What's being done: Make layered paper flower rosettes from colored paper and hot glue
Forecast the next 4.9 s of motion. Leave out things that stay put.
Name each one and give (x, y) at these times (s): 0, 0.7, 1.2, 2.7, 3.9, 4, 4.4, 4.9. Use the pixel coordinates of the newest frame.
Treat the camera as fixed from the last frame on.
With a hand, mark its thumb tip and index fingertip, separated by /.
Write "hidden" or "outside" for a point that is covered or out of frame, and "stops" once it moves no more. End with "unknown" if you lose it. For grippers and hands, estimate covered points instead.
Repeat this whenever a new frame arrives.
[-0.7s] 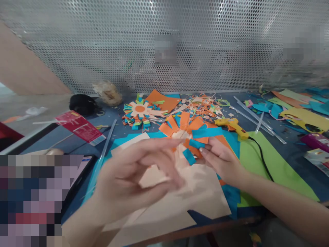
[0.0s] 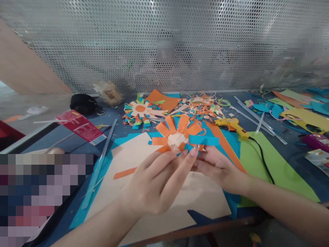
orange and blue paper rosette with cream ribbon tails: (177, 141) (180, 140) (177, 144) (176, 143) (186, 131) (190, 126) (196, 121) (191, 126)
left hand: (182, 167)/(195, 155) (179, 161)/(181, 131) (189, 166)/(194, 139) (182, 173)/(201, 166) (201, 204)/(213, 200) (202, 209)/(215, 206) (170, 144)/(164, 130) (173, 140)/(165, 122)
right hand: (193, 158)/(179, 147) (196, 156)/(189, 154) (192, 163)/(188, 162) (192, 161)/(174, 155) (201, 145)/(204, 140) (203, 140)/(206, 135) (207, 135)/(208, 128) (202, 137)/(203, 133)

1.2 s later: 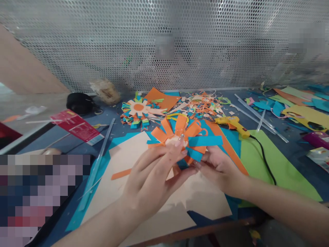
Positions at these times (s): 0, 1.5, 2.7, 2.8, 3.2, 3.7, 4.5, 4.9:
orange and blue paper rosette with cream ribbon tails: (176, 144) (174, 143) (185, 130) (189, 125) (195, 120) (190, 125) (185, 130) (186, 132)
left hand: (188, 167)/(193, 139) (181, 174)/(200, 167) (201, 206)/(214, 202) (202, 211)/(215, 208) (168, 144)/(162, 129) (172, 139)/(164, 121) (177, 150)/(190, 144) (174, 152)/(193, 144)
right hand: (191, 163)/(188, 162) (191, 163)/(172, 155) (201, 144)/(204, 139) (203, 139)/(206, 134) (206, 134)/(208, 127) (202, 137)/(203, 131) (200, 143)/(202, 136) (200, 144)/(202, 135)

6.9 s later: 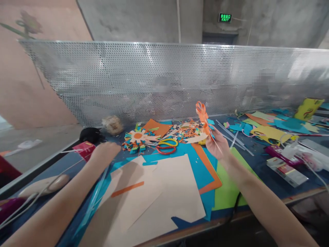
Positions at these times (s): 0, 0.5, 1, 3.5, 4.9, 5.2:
orange and blue paper rosette with cream ribbon tails: (204, 121) (199, 125) (192, 129) (186, 135) (181, 140) (180, 140)
left hand: (124, 146)/(115, 157) (122, 140)/(129, 139) (178, 149)/(182, 150) outside unknown
right hand: (208, 132)/(211, 127) (205, 134)/(208, 128) (199, 137)/(201, 132) (196, 142)/(196, 135) (193, 144)/(194, 139) (193, 145)/(192, 139)

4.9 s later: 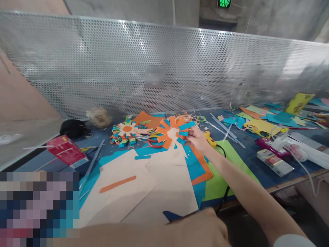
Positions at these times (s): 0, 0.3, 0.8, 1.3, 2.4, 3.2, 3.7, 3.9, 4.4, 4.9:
orange and blue paper rosette with cream ribbon tails: (173, 133) (172, 133) (174, 132) (166, 139) (160, 137) (163, 138) stops
yellow hot glue gun: (210, 139) (210, 139) (210, 139) (199, 135) (191, 120) (184, 122) (183, 123) (183, 124) (184, 123) (199, 129)
right hand: (186, 137)/(187, 132) (185, 138)/(185, 132) (187, 136)/(186, 129) (199, 136)/(202, 132) (193, 130)/(202, 121) (192, 131)/(194, 125) (193, 132)/(193, 126) (192, 132)/(192, 127) (193, 132)/(194, 127) (201, 134)/(206, 131)

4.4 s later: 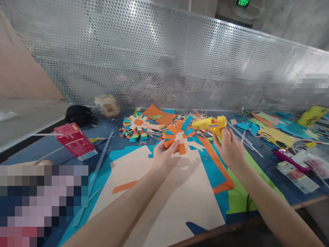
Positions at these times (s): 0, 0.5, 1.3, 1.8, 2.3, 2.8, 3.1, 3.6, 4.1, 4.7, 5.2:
orange and blue paper rosette with cream ribbon tails: (181, 138) (183, 139) (192, 145) (194, 148) (194, 148) (194, 148) (195, 149) stops
yellow hot glue gun: (211, 126) (216, 132) (216, 138) stops
left hand: (180, 140)/(176, 141) (181, 142)/(177, 142) (191, 148)/(187, 146) (193, 151)/(190, 148) (193, 150)/(189, 149) (193, 150)/(189, 148) (192, 151)/(190, 149) (193, 152)/(190, 149) stops
right hand: (216, 135)/(218, 130) (216, 137)/(222, 135) (213, 140)/(205, 138) (209, 138)/(212, 129) (222, 130)/(212, 132) (209, 139)/(207, 133) (205, 143)/(208, 132) (209, 143)/(216, 138) (211, 139)/(210, 140) (209, 140)/(211, 136) (210, 139)/(213, 140)

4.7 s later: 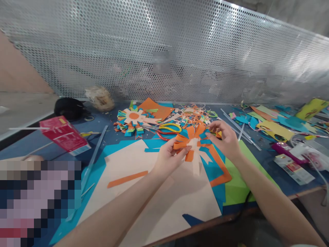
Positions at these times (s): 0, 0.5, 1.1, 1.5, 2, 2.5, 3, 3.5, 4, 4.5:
orange and blue paper rosette with cream ribbon tails: (194, 143) (194, 143) (186, 135) (186, 135) (199, 123) (207, 118) (210, 116) (215, 114) stops
left hand: (191, 148)/(187, 144) (191, 148)/(188, 143) (184, 139)/(180, 138) (183, 138)/(180, 136) (187, 145)/(185, 137) (182, 169)/(190, 158) (187, 167)/(197, 163) (197, 153)/(200, 149) (200, 164)/(209, 161) (202, 162)/(211, 158)
right hand: (207, 133)/(210, 129) (208, 133)/(211, 134) (216, 126)/(210, 129) (195, 147)/(203, 150) (206, 133)/(206, 138) (211, 127)/(212, 131) (214, 124)/(216, 131) (218, 122)/(221, 130) (217, 122)/(219, 131) (218, 122)/(218, 129)

